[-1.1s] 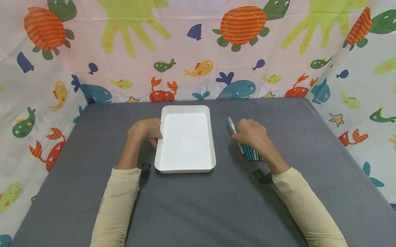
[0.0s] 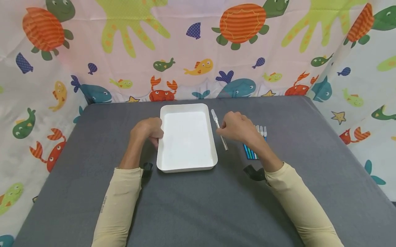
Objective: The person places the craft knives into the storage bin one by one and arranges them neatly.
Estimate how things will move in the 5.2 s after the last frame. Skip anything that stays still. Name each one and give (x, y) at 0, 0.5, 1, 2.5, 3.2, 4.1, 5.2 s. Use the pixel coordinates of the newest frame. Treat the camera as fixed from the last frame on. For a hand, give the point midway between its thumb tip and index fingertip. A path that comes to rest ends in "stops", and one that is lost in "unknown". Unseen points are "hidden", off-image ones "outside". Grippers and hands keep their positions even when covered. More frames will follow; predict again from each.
silver craft knife: (219, 130) (203, 131) (185, 142) (164, 150) stops
right hand: (226, 132) (206, 135) (190, 142) (171, 151) (175, 148) (211, 129) (254, 135)

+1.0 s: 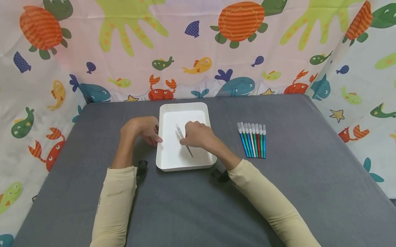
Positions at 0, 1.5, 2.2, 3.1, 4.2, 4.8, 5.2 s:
silver craft knife: (184, 141) (163, 149) stops
right hand: (189, 141) (170, 149) (174, 147) (210, 128) (253, 133) stops

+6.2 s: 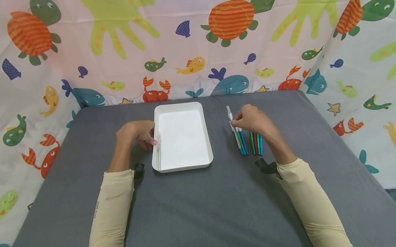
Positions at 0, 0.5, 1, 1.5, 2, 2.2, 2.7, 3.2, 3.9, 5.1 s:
silver craft knife: (234, 128) (220, 128) (199, 134) (176, 147) (166, 150) (164, 150) stops
right hand: (238, 126) (227, 123) (201, 131) (179, 143) (167, 144) (165, 145) (166, 146) (169, 146) (188, 133) (235, 134)

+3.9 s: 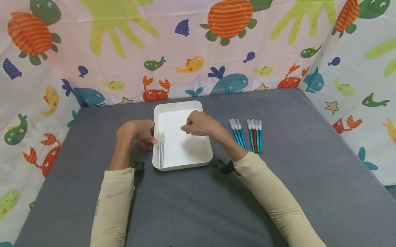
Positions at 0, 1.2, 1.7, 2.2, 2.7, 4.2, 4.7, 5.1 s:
blue craft knife: (236, 137) (236, 137) (236, 137) (233, 136) (233, 133) (203, 130) (185, 140) (176, 147)
right hand: (188, 132) (235, 133) (235, 134) (237, 136) (237, 133) (210, 131) (189, 141) (179, 143)

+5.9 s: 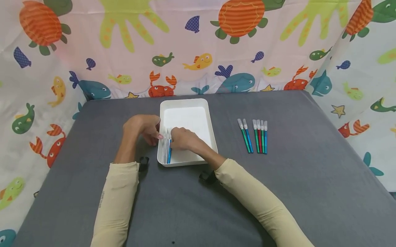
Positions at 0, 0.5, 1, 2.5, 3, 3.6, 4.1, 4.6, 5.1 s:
blue craft knife: (248, 136) (248, 136) (248, 136) (248, 136) (248, 133) (235, 127) (224, 126) (207, 131) (196, 140)
right hand: (176, 144) (183, 142) (203, 136) (252, 134) (249, 132) (242, 128) (231, 127) (211, 134) (198, 139)

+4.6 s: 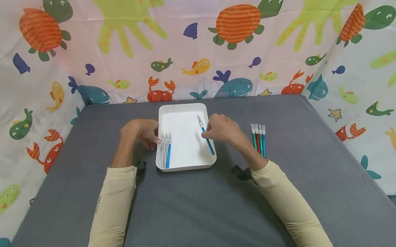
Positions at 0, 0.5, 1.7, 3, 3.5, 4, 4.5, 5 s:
blue craft knife: (206, 135) (194, 143) (177, 150) (172, 151) stops
right hand: (210, 138) (197, 143) (179, 148) (195, 137) (231, 126) (259, 132) (268, 141) (267, 141)

